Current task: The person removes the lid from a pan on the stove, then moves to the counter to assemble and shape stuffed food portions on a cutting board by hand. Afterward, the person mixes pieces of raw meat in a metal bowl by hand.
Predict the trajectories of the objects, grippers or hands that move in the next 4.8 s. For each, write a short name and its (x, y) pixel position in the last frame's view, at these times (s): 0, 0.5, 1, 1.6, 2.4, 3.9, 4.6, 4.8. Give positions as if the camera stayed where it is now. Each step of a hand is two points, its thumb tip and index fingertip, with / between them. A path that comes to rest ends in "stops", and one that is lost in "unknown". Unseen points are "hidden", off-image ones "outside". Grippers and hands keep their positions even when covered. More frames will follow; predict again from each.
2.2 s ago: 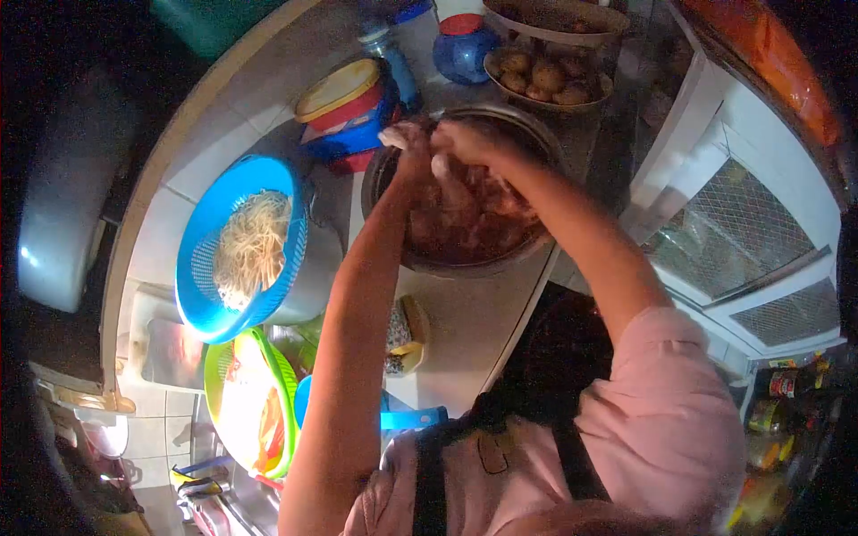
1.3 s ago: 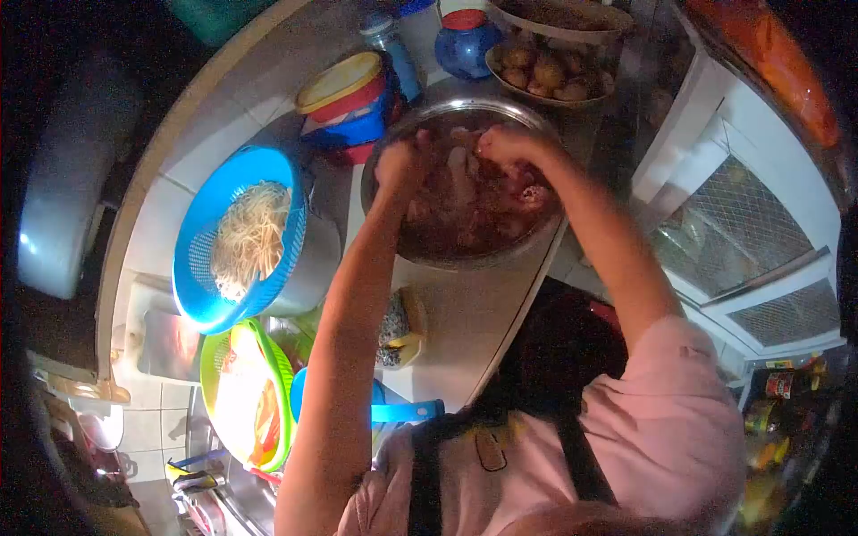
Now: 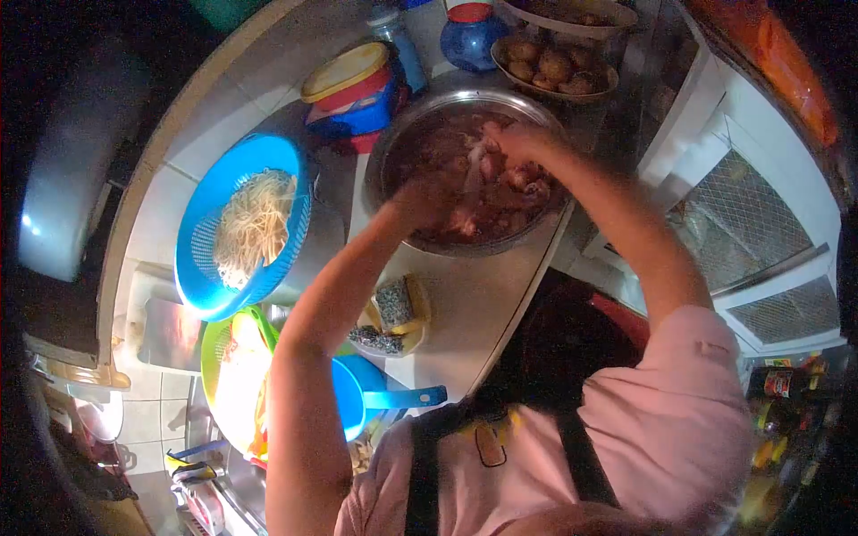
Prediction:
raw meat pieces: (472, 180) (471, 174) (472, 171) (477, 180) (472, 161) (477, 181) stops
left hand: (456, 176)/(459, 164) (457, 132)/(441, 123) (482, 232)/(493, 196) (483, 167)/(483, 142) (478, 195)/(486, 178) (464, 169)/(469, 154) (461, 152)/(464, 145) (461, 141)/(459, 130)
right hand: (504, 158)/(496, 142) (494, 151)/(491, 131) (518, 204)/(507, 189) (502, 162)/(501, 162) (501, 197)/(499, 194) (472, 141)/(487, 129) (464, 144)/(467, 150) (454, 117)/(461, 131)

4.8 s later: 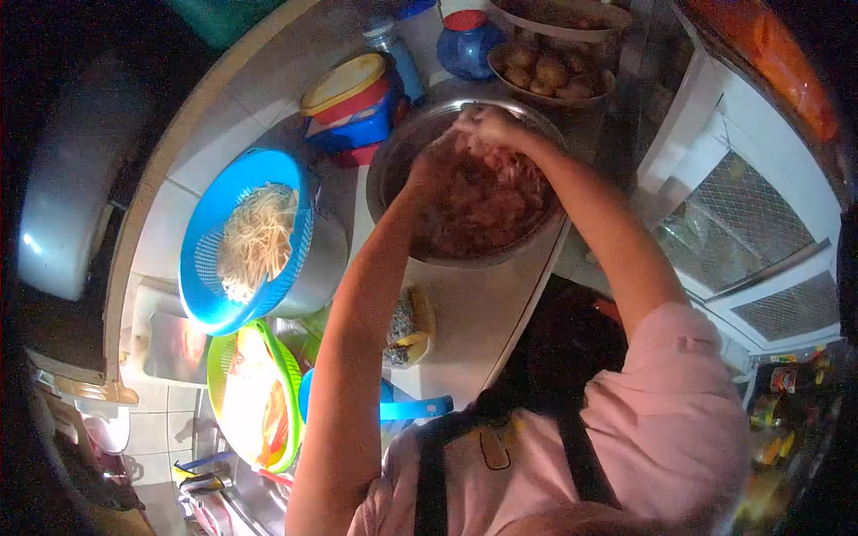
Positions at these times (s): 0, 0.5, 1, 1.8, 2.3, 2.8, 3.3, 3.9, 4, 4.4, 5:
raw meat pieces: (477, 188) (472, 186) (479, 185) (472, 175) (479, 191) (472, 169) (478, 183) (481, 188) (483, 184) (472, 180) (478, 184)
left hand: (460, 151)/(458, 139) (473, 227)/(473, 205) (456, 172)/(457, 159) (472, 198)/(477, 190) (484, 197)/(487, 157) (482, 205)/(488, 198) (446, 206)/(453, 183) (456, 162)/(450, 158) (454, 163)/(445, 154) (480, 211)/(476, 181) (486, 187)/(479, 157)
right hand: (453, 127)/(460, 140) (508, 185)/(493, 174) (477, 153)/(479, 149) (496, 188)/(495, 177) (475, 148)/(475, 138) (503, 204)/(494, 197) (494, 161)/(490, 142) (460, 149)/(469, 139) (460, 133)/(469, 133) (500, 212)/(499, 204) (499, 182)/(500, 179)

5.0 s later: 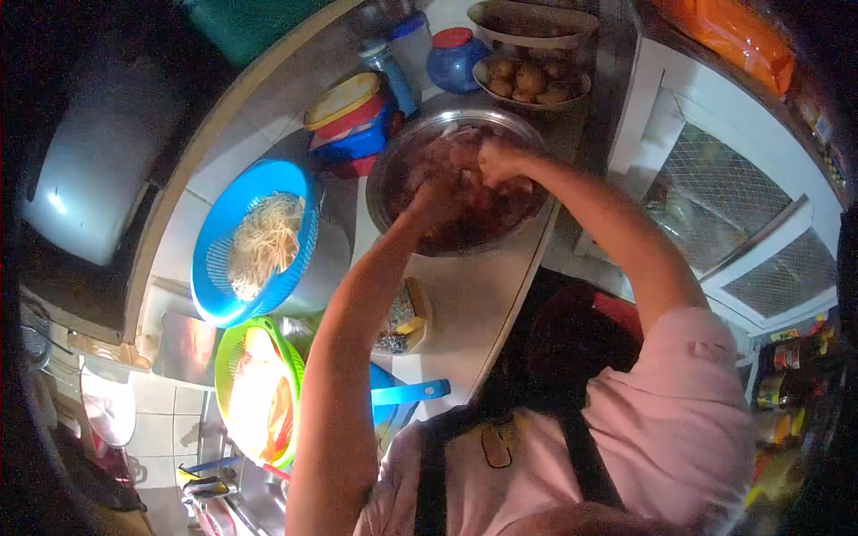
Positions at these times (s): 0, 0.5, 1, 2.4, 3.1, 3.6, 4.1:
left hand: (472, 186)/(466, 160) (431, 167)/(436, 147) (432, 177)/(430, 174) (460, 213)/(464, 187) (444, 176)/(435, 164) (436, 187)/(441, 178) (443, 177)/(444, 167)
right hand: (486, 182)/(486, 181) (476, 157)/(479, 144) (473, 172)/(473, 164) (494, 223)/(487, 215) (455, 147)/(458, 151) (488, 202)/(490, 213) (479, 169)/(481, 164)

